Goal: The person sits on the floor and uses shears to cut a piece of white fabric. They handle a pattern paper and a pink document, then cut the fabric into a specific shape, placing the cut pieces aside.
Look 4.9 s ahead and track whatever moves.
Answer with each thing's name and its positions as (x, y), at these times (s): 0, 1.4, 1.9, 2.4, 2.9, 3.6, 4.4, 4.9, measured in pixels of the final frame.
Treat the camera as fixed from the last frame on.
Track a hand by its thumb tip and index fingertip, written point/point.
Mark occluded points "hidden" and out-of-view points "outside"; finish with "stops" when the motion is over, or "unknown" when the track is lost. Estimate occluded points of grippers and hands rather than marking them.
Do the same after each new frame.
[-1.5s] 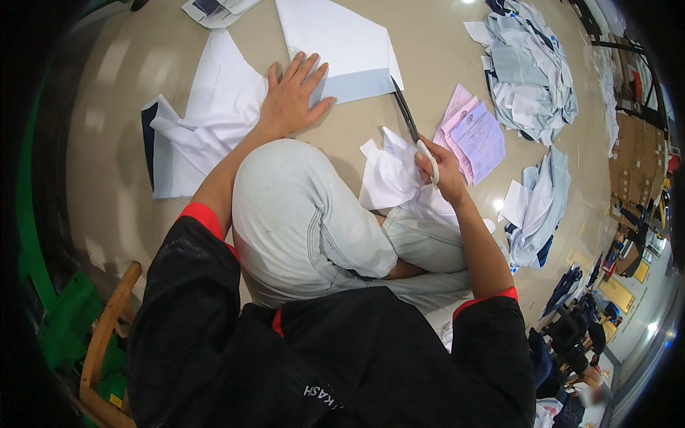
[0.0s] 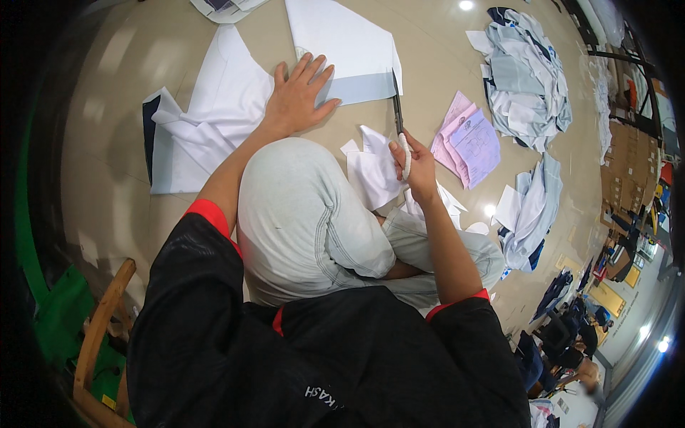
white-handled shears: (400, 123) (396, 110) (397, 95) (398, 88) (399, 83) (404, 157) (387, 241) (468, 292)
small white fabric piece with blue band: (345, 53) (345, 53) (345, 53) (345, 53) (345, 53) (345, 53) (379, 90) hidden
narrow white fabric strip: (398, 75) (398, 75) (398, 75) (398, 75) (401, 94) (404, 119) (405, 159) (405, 159)
right hand: (389, 143)/(398, 132) (385, 125)/(396, 119) (392, 107)/(389, 114) (390, 97)/(389, 106) (388, 92)/(393, 94) (418, 157)/(396, 166) (385, 258)/(374, 235) (440, 319)/(468, 288)

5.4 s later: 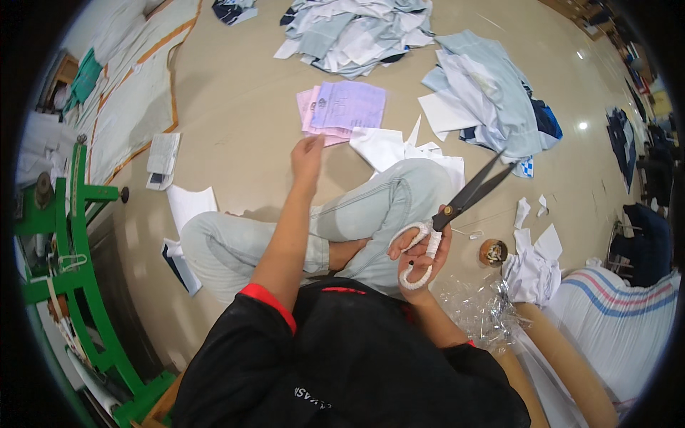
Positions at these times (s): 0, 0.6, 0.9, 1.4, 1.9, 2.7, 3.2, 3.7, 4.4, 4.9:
white-handled shears: (441, 219) (424, 130) (491, 179) (525, 168) (478, 138) (336, 110) (241, 106) (218, 95) (211, 98) (208, 99)
long white fabric piece with blue band: (189, 212) (189, 212) (168, 243) (184, 182) (195, 187) (198, 183) (183, 191) (169, 194) stops
crumpled white fabric offcut: (377, 147) (390, 139) hidden hidden hidden hidden hidden hidden hidden hidden
left hand: (325, 135)/(321, 137) (208, 185)/(210, 174) (202, 206)/(193, 210) (250, 143)/(246, 127) (195, 215)/(188, 215) (190, 205)/(187, 206) (189, 214)/(187, 213) (178, 213)/(179, 215) (173, 210)/(173, 215) (173, 210)/(173, 215)
right hand: (424, 261)/(444, 207) (424, 134)/(414, 137) (475, 182)/(486, 177) (486, 172)/(508, 170) (450, 170)/(476, 145) (320, 144)/(336, 114) (249, 134)/(251, 110) (223, 121)/(228, 98) (216, 120)/(222, 99) (214, 120)/(219, 99)

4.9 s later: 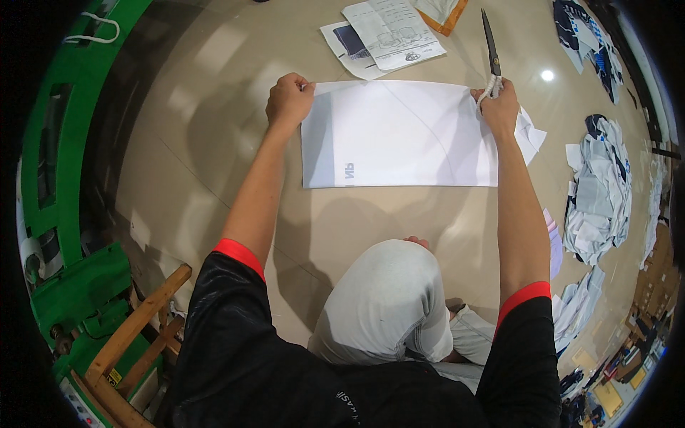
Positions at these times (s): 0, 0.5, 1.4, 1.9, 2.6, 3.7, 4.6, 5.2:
white-handled shears: (496, 67) (500, 114) (525, 204) (527, 215) (463, 292) (526, 200) (460, 260) (459, 254)
long white fabric piece with blue band: (401, 135) (406, 134) (452, 158) (454, 159) (451, 157) (439, 159) (448, 152) (448, 152)
left hand: (312, 86)/(304, 87) (339, 129)/(325, 113) (411, 212)/(415, 194) (423, 188)/(427, 156) (414, 120)/(420, 106) (375, 94)/(369, 82) (404, 210)/(410, 186) (421, 206)/(432, 185)
right hand: (475, 89)/(498, 81) (481, 131)/(505, 119) (502, 215)/(521, 211) (498, 231)/(517, 226) (454, 318)/(462, 292) (507, 209)/(526, 207) (456, 276)/(455, 258) (454, 273)/(456, 254)

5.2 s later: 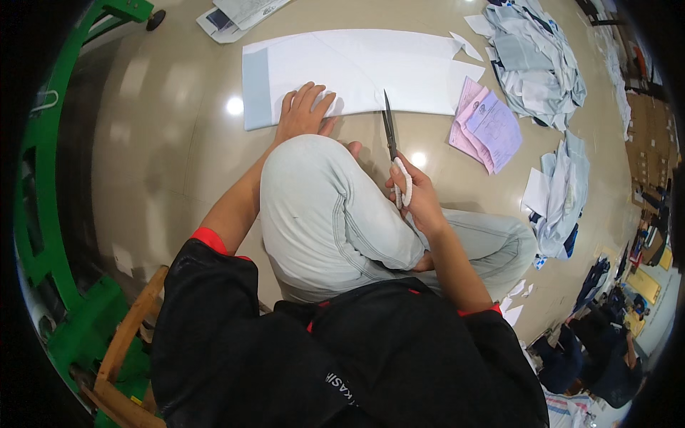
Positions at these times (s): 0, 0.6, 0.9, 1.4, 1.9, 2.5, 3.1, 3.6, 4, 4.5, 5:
white-handled shears: (393, 151) (397, 145) (397, 144) (397, 145) (399, 149) (404, 134) (405, 128) (409, 121) (407, 116) (406, 111) (428, 146)
left hand: (332, 120)/(333, 98) (338, 128)/(340, 104) (339, 131)/(342, 107) (343, 132)/(342, 108) (338, 131)/(342, 108) (337, 134)/(345, 111) (346, 140)/(345, 112) (344, 140)/(346, 113) (340, 140)/(346, 113) (346, 143)/(345, 116) (337, 138)/(343, 115)
right hand: (392, 168)/(394, 155) (398, 163)/(398, 150) (394, 162)/(397, 149) (394, 159)/(394, 152) (392, 167)/(399, 153) (404, 152)/(403, 141) (407, 148)/(404, 133) (414, 140)/(410, 126) (413, 136)/(410, 121) (414, 129)/(409, 116) (448, 161)/(429, 151)

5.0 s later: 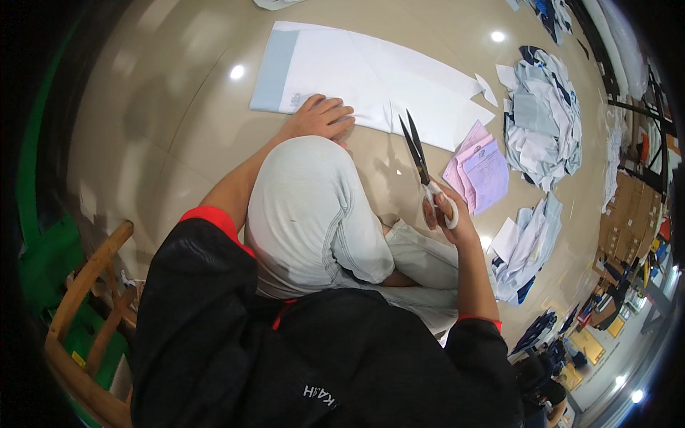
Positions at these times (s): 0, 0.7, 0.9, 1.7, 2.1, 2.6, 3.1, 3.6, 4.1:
white-handled shears: (424, 174) (409, 147) (405, 139) (411, 134) (410, 126) (410, 113) (403, 103) (399, 96) (391, 89)
right hand: (440, 195)/(421, 178) (412, 167)/(408, 150) (404, 159)/(405, 142) (413, 155)/(412, 140) (410, 149)/(411, 133) (410, 135)/(411, 118) (402, 125)/(405, 109) (397, 119)/(402, 103) (387, 108)/(396, 94)

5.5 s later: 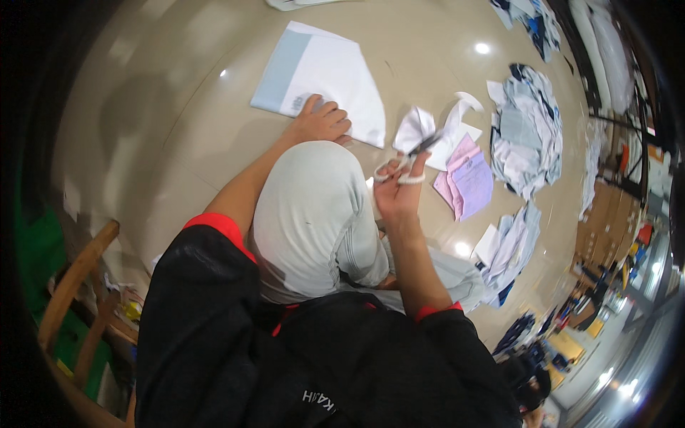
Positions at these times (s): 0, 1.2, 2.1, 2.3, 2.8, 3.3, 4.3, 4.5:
white-handled shears: (410, 156) (389, 153) (397, 140) (397, 140) (396, 126) (394, 115) (389, 100) (390, 99)
white fabric offcut with pointed corners: (433, 135) (399, 194) stops
left hand: (346, 140)/(344, 128) (297, 100)/(297, 72) (300, 104)/(301, 72) stops
right hand: (430, 152)/(401, 154) (390, 175)/(390, 158) (392, 162)/(398, 145) (393, 162)/(398, 146) (390, 147)/(397, 131) (390, 136)/(395, 123) (386, 117)/(390, 109) (388, 114)/(391, 107)

